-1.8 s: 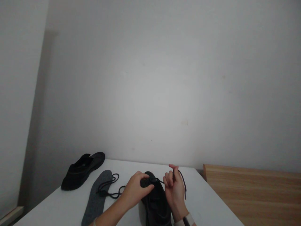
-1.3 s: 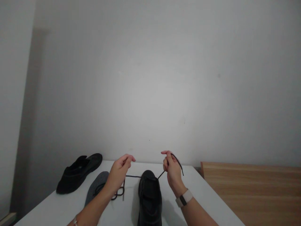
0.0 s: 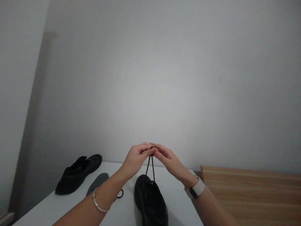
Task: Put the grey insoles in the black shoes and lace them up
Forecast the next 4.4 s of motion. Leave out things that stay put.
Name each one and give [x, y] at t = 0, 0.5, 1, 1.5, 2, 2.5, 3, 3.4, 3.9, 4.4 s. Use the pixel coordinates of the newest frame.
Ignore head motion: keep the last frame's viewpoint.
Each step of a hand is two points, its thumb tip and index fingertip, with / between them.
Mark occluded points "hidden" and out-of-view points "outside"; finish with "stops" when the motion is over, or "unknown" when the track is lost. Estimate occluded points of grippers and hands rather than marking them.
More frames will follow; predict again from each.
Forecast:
black shoe: [151, 202] [151, 202] [151, 202] [151, 202] [151, 202] [151, 202] [151, 202] [146, 204] [146, 206] [147, 208]
black shoelace: [152, 168] [151, 177] [149, 183] [148, 181] [149, 179] [151, 182] [152, 181] [154, 183] [154, 185] hidden
left hand: [156, 150]/[158, 152] [144, 146]/[147, 152] [122, 153]/[123, 158] [126, 145]/[126, 150] [128, 152]/[128, 156] [136, 184]/[138, 186] [135, 184]/[138, 186] [138, 183]/[140, 186] [146, 185]/[146, 183] unknown
right hand: [154, 152]/[149, 144] [177, 145]/[178, 148] [187, 157]/[192, 164] [191, 160]/[197, 167] [174, 163]/[175, 164] [159, 184]/[156, 185] [158, 182]/[156, 185] [157, 184]/[153, 185] [152, 187]/[149, 182] [154, 182]/[150, 185]

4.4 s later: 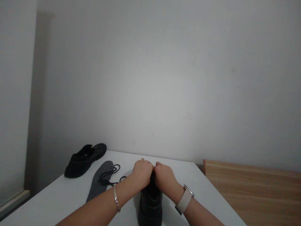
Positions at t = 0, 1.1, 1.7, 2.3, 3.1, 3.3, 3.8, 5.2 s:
black shoelace: hidden [151, 172] [158, 172] [159, 162] [151, 156] [153, 156] [152, 155] [155, 173]
right hand: [157, 172]/[153, 175] [154, 173]/[158, 179] [159, 172]/[160, 177] [162, 140]/[156, 142] [152, 162]/[153, 159] [154, 159]/[155, 160] [155, 156]/[154, 155] [158, 177]/[156, 177]

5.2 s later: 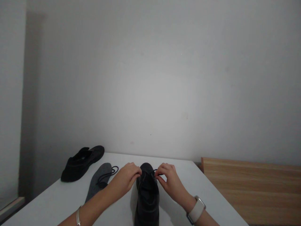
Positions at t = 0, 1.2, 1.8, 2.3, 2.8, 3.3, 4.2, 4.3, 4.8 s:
black shoelace: [153, 173] hidden [151, 172] [152, 168] [149, 164] [150, 165] [152, 172] [152, 169] [151, 172]
left hand: [139, 173]/[142, 176] [145, 182]/[148, 179] [146, 169]/[149, 174] [153, 160]/[152, 163] [154, 162]/[152, 169] [155, 164]/[152, 171] [150, 174]/[152, 177] [148, 174]/[148, 177] [147, 168]/[145, 171]
right hand: [157, 176]/[154, 177] [155, 182]/[149, 177] [154, 171]/[151, 173] [151, 159]/[150, 160] [150, 164]/[150, 161] [153, 167]/[153, 170] [151, 169]/[150, 170] [154, 168]/[154, 169] [157, 166]/[155, 170]

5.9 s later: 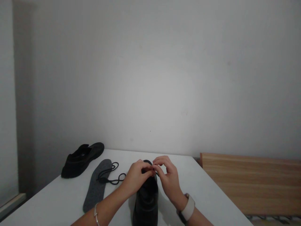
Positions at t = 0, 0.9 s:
left hand: [155, 171]/[156, 174] [148, 168]/[151, 172]
right hand: [155, 166]/[155, 168] [150, 168]/[149, 170]

